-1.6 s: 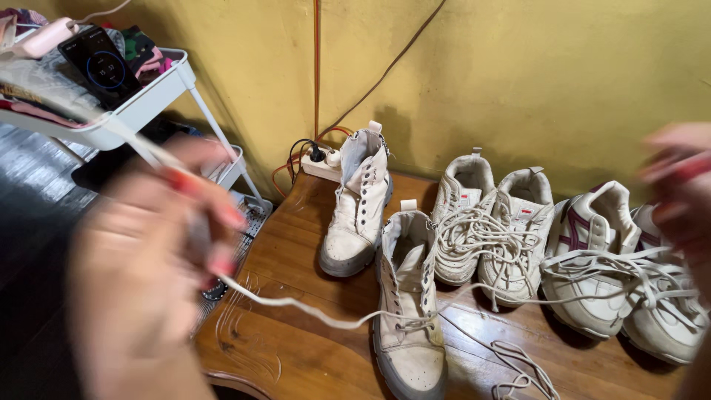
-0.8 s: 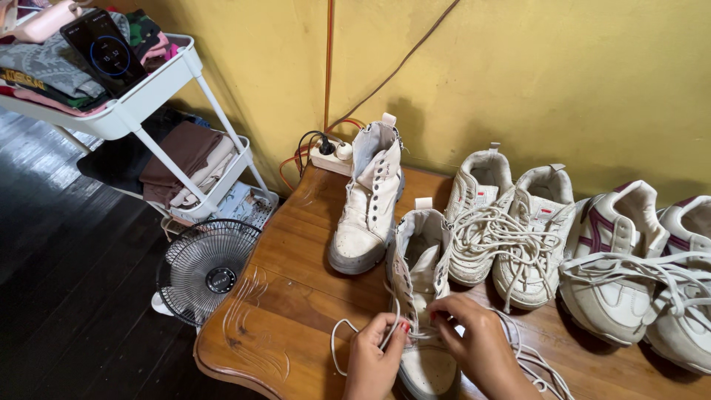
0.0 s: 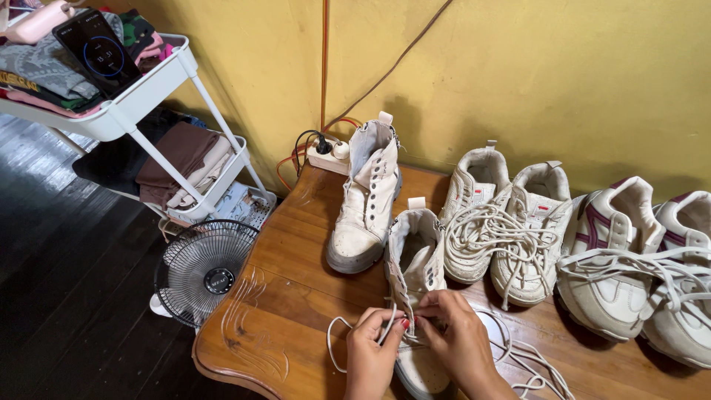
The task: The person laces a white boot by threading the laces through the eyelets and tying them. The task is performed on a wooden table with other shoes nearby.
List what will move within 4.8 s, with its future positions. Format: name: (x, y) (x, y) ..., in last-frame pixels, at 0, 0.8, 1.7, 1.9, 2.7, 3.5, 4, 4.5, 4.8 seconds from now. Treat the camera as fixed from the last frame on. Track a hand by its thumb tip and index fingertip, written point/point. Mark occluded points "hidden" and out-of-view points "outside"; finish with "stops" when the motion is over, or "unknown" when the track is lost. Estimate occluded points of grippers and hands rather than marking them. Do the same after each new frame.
white high-top boot with grey toe: (418, 296) (420, 306) (421, 310) (419, 311) (410, 305) stops
white shoelace: (407, 324) (375, 294) (338, 291) (336, 287) (326, 290) (388, 313) (390, 303) (394, 325) (407, 324)
left hand: (403, 324)/(403, 317) (354, 284)/(359, 273) (285, 264)/(294, 253) (284, 256)/(291, 244) (250, 243)/(262, 233) (334, 307)/(312, 308) (382, 278)/(402, 269) (374, 302)/(387, 290) (418, 333)/(422, 323)
right hand: (421, 323)/(424, 304) (393, 303)/(390, 304) (417, 291)/(397, 288) (406, 308)/(384, 294) (338, 363)/(327, 317) (419, 278)/(405, 287) (408, 319)/(401, 324) (437, 334)/(437, 324) (422, 339)/(435, 323)

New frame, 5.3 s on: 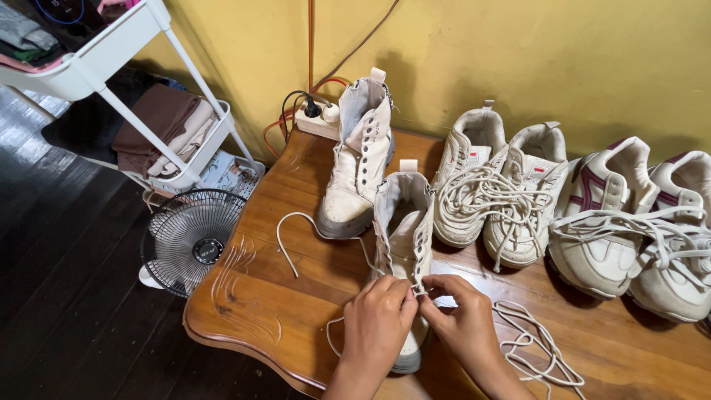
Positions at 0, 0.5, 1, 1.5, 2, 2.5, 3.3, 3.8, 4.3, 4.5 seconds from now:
white high-top boot with grey toe: (402, 269) (404, 268) (406, 269) (411, 272) (413, 275) (413, 275) (415, 267) stops
white shoelace: (411, 289) (415, 289) (421, 290) (449, 269) (470, 252) (454, 266) (442, 276) (447, 272) (442, 274) (436, 279)
left hand: (411, 295)/(407, 290) (410, 292)/(410, 285) (418, 291)/(420, 281) (420, 282)/(423, 265) (465, 240)/(469, 236) (390, 257)/(394, 248) (391, 282)/(387, 277) (428, 288)/(435, 274) (385, 279)/(380, 265) (389, 283)/(387, 271)
right hand: (423, 298)/(426, 279) (427, 300)/(427, 280) (435, 291)/(429, 284) (580, 190)/(574, 194) (526, 244)/(521, 213) (502, 232)/(488, 228) (533, 216)/(518, 211) (551, 219)/(538, 215) (580, 190)/(562, 188) (575, 182)/(554, 180)

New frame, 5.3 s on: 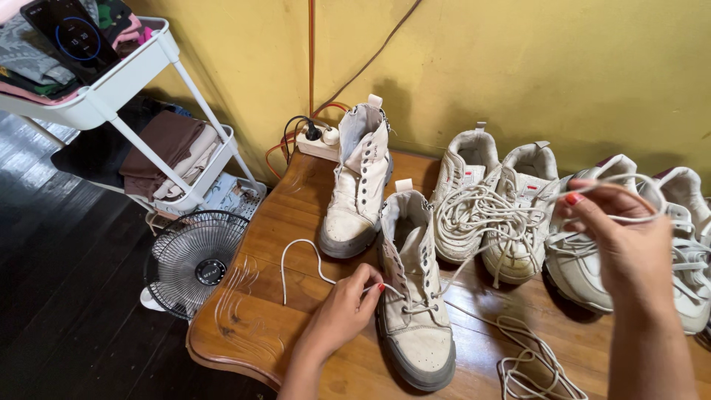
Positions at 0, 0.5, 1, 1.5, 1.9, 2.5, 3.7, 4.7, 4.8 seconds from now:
white shoelace: (433, 298) (431, 295) (412, 289) (416, 293) (417, 294) (410, 295) (404, 293) (397, 290) (392, 291)
left hand: (380, 286)/(376, 283) (391, 292)/(389, 280) (412, 298)/(388, 278) (405, 298)/(389, 275) (405, 298)/(391, 277) (405, 298)/(392, 277) (389, 283)/(389, 279) (371, 295)/(370, 297) (349, 291)/(352, 301)
right hand: (572, 198)/(573, 182) (536, 251)/(542, 233) (436, 298)/(438, 278) (442, 297)/(441, 280) (457, 291)/(447, 285) (455, 294)/(450, 282) (417, 302)/(414, 281) (421, 301)/(423, 290) (422, 301)/(425, 290)

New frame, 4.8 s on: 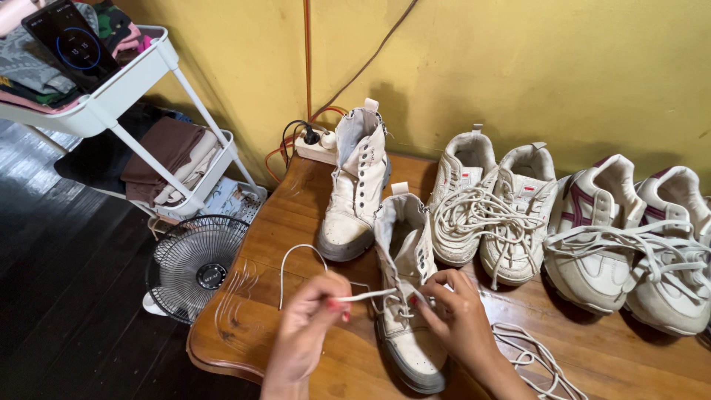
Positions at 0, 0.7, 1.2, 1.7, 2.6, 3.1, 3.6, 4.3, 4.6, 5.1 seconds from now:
white shoelace: (389, 294) (402, 293) (376, 286) (387, 297) (391, 296) (390, 297) (361, 303) (385, 297) (402, 296) (403, 299)
left hand: (344, 295)/(347, 305) (384, 290)/(382, 288) (301, 260)/(301, 260) (362, 295)/(354, 279) (374, 300)/(371, 286) (384, 321)/(378, 321) (193, 356)/(226, 345) (352, 292)/(353, 257) (401, 293)/(400, 288) (410, 310)/(405, 300)
right hand: (420, 304)/(422, 292) (433, 295)/(432, 285) (433, 300)/(438, 280) (421, 310)/(432, 286) (424, 310)/(428, 302) (424, 311)/(428, 306) (424, 310)/(429, 302) (426, 310)/(426, 295) (426, 307)/(425, 297) (422, 303)/(430, 288)

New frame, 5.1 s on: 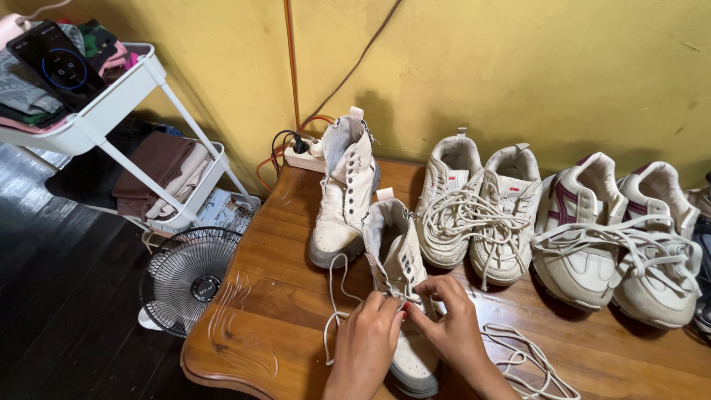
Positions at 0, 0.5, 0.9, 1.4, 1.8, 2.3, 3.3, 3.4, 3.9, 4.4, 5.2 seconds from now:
white shoelace: (394, 304) (394, 302) (396, 300) (401, 299) (402, 300) (402, 301) (404, 300) (404, 300) (416, 297) (436, 285) (413, 295)
left hand: (401, 315)/(396, 305) (400, 307)/(397, 295) (403, 301)/(398, 295) (403, 297)/(404, 293) (404, 298)/(405, 293) (408, 296)/(407, 292) (406, 300)/(404, 294) (407, 299)/(406, 293) (400, 296)/(400, 281) (442, 285)/(442, 277) (382, 297)/(378, 295)
right hand: (414, 307)/(421, 292) (413, 302)/(421, 292) (414, 302)/(422, 291) (415, 299)/(423, 289) (421, 299)/(423, 288) (424, 299)/(424, 288) (427, 298)/(425, 288) (427, 299)/(425, 289) (463, 253)/(459, 254) (571, 258)/(570, 241) (476, 276)/(469, 273)

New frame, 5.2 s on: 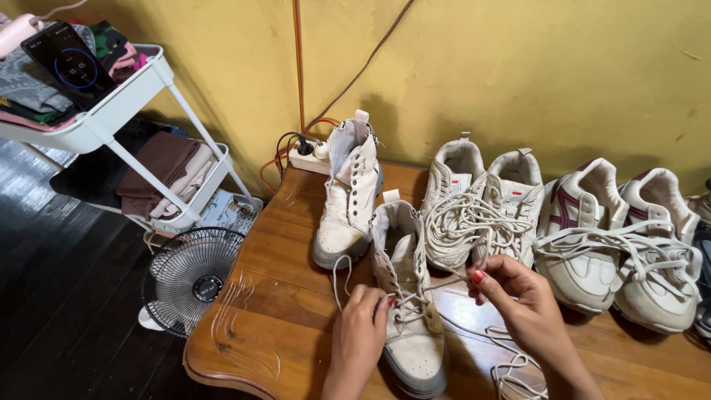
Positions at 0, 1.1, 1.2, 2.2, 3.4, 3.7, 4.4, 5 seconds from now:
white high-top boot with grey toe: (408, 296) (395, 304) (395, 304) (404, 303) stops
white shoelace: (417, 298) (407, 305) (406, 304) (402, 311) (393, 307) (391, 306) (370, 311) (382, 307)
left hand: (385, 300)/(381, 297) (366, 291)/(371, 285) (364, 292)/(371, 289) (379, 311)/(376, 304) (396, 312)/(384, 297) (380, 304)/(379, 300) (266, 282)/(274, 280) (354, 288)/(353, 285)
right hand: (479, 279)/(471, 276) (498, 258)/(488, 261) (494, 251)/(484, 254) (458, 308)/(449, 294) (408, 313)/(409, 298) (408, 315)/(405, 295) (427, 309)/(431, 297) (410, 314)/(419, 290)

